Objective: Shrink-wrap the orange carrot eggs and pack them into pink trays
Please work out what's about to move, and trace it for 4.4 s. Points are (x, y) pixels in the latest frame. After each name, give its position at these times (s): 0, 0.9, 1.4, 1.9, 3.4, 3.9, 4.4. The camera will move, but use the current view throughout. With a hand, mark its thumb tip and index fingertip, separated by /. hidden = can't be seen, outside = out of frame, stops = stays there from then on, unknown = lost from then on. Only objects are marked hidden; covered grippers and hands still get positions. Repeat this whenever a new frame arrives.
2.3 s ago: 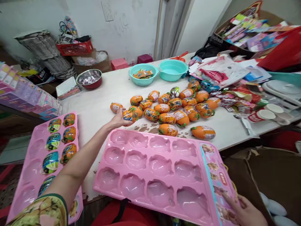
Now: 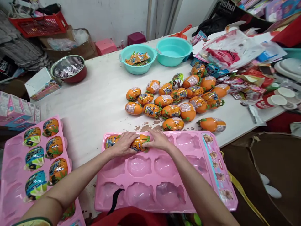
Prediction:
orange carrot egg: (140, 143) (137, 146) (138, 142) (143, 137) stops
orange carrot egg: (173, 124) (173, 124) (172, 124) hidden (156, 130) (153, 130) (153, 130)
orange carrot egg: (212, 125) (212, 125) (212, 125) (212, 125) (231, 122) (184, 133) (177, 135)
left hand: (137, 151)/(141, 137) (131, 149)/(131, 139) (134, 145)/(133, 134) (149, 139)/(145, 117) (156, 134)/(158, 121) (184, 143)/(186, 125) (174, 137)/(173, 127)
right hand: (142, 145)/(145, 131) (143, 150)/(146, 139) (165, 131)/(170, 117) unknown

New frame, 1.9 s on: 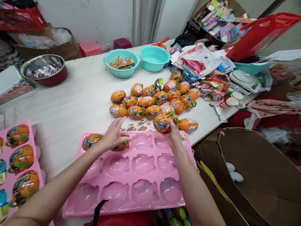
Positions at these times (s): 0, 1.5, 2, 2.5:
orange carrot egg: (188, 125) (203, 120) (167, 132) (161, 134)
left hand: (132, 139)/(128, 118) (139, 134)/(141, 122) (165, 141)/(166, 124) (156, 136)/(156, 127)

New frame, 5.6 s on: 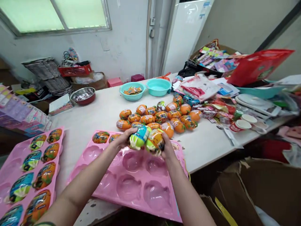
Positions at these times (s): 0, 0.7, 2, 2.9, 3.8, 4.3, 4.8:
blue and green toy egg: hidden (93, 145) (94, 157) (90, 155) stops
green toy egg: (147, 132) (128, 128) (128, 128) (112, 159) (113, 158) (112, 157) (110, 156)
orange and green toy egg: (155, 142) (146, 129) stops
right hand: (162, 133)/(157, 133) (134, 132)/(139, 127) (114, 142)/(117, 137) (108, 164)/(114, 149) (112, 173)/(120, 166) unknown

